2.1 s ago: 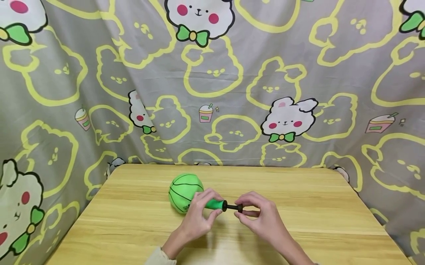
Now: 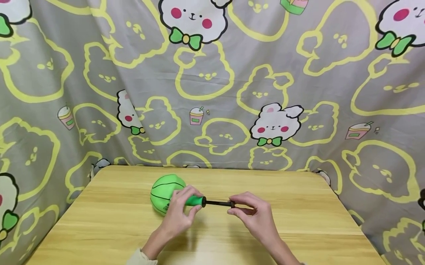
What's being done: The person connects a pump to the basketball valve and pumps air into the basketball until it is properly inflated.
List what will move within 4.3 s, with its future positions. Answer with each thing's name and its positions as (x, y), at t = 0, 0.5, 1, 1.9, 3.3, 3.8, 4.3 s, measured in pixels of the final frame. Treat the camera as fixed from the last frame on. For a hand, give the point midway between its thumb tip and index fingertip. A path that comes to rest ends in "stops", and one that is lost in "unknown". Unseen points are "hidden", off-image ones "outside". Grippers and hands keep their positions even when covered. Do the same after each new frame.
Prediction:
green and black hand pump: (201, 202) (204, 205) (208, 209) (203, 205) (205, 203) (207, 205) (207, 206)
left hand: (202, 205) (206, 209) (209, 213) (205, 209) (206, 207) (208, 210) (209, 211)
right hand: (229, 206) (223, 211) (217, 213) (227, 215) (231, 212) (223, 212) (216, 211)

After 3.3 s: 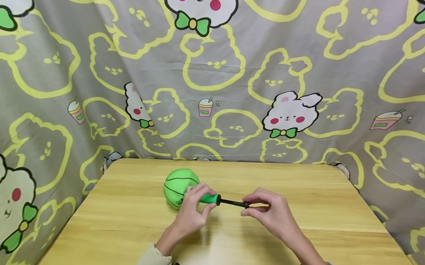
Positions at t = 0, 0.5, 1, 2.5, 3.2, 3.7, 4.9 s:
right hand: (242, 209) (234, 209) (227, 208) (254, 210) (244, 210) (234, 210) (238, 207)

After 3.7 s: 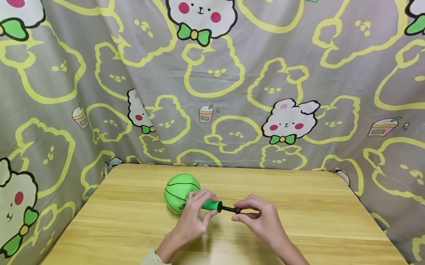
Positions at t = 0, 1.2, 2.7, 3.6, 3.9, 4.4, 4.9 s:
green and black hand pump: (216, 206) (213, 202) (214, 202) (217, 207) (218, 208) (215, 204) (210, 200)
left hand: (218, 210) (215, 206) (215, 206) (219, 211) (220, 212) (216, 207) (211, 203)
right hand: (234, 214) (237, 211) (241, 211) (228, 213) (226, 214) (234, 213) (245, 212)

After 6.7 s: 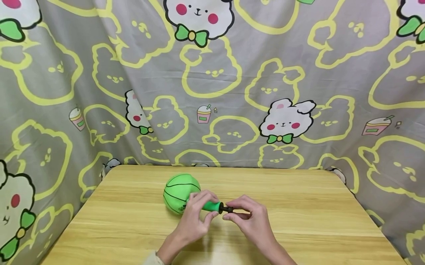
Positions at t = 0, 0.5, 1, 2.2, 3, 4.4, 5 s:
green and black hand pump: (216, 207) (216, 205) (211, 201) (211, 202) (217, 207) (208, 198) (212, 201)
left hand: (218, 211) (218, 209) (212, 204) (213, 204) (219, 211) (209, 201) (214, 204)
right hand: (225, 213) (230, 212) (240, 210) (242, 211) (228, 214) (248, 209) (247, 210)

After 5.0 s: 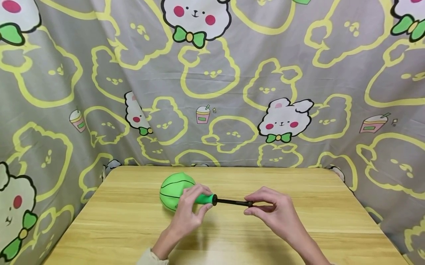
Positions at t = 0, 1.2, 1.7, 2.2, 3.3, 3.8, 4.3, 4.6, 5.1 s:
green and black hand pump: (211, 199) (220, 208) (216, 204) (209, 198) (211, 199) (214, 202) (217, 206) (218, 205) (215, 202)
left hand: (213, 203) (222, 212) (218, 207) (210, 200) (212, 202) (216, 206) (220, 210) (220, 209) (216, 204)
right hand: (245, 208) (228, 214) (232, 213) (245, 209) (241, 207) (234, 210) (227, 212) (227, 211) (234, 209)

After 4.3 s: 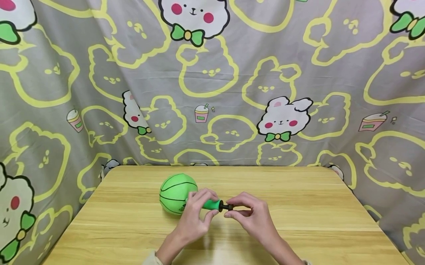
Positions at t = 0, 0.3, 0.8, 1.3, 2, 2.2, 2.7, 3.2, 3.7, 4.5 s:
green and black hand pump: (216, 205) (217, 205) (214, 201) (216, 192) (215, 192) (214, 191) (213, 192) (216, 196) (217, 196) (213, 192)
left hand: (219, 209) (219, 209) (215, 204) (217, 194) (217, 194) (216, 194) (215, 194) (218, 199) (219, 198) (214, 194)
right hand: (226, 211) (226, 211) (234, 209) (254, 201) (249, 197) (242, 196) (229, 196) (225, 200) (235, 201) (255, 197)

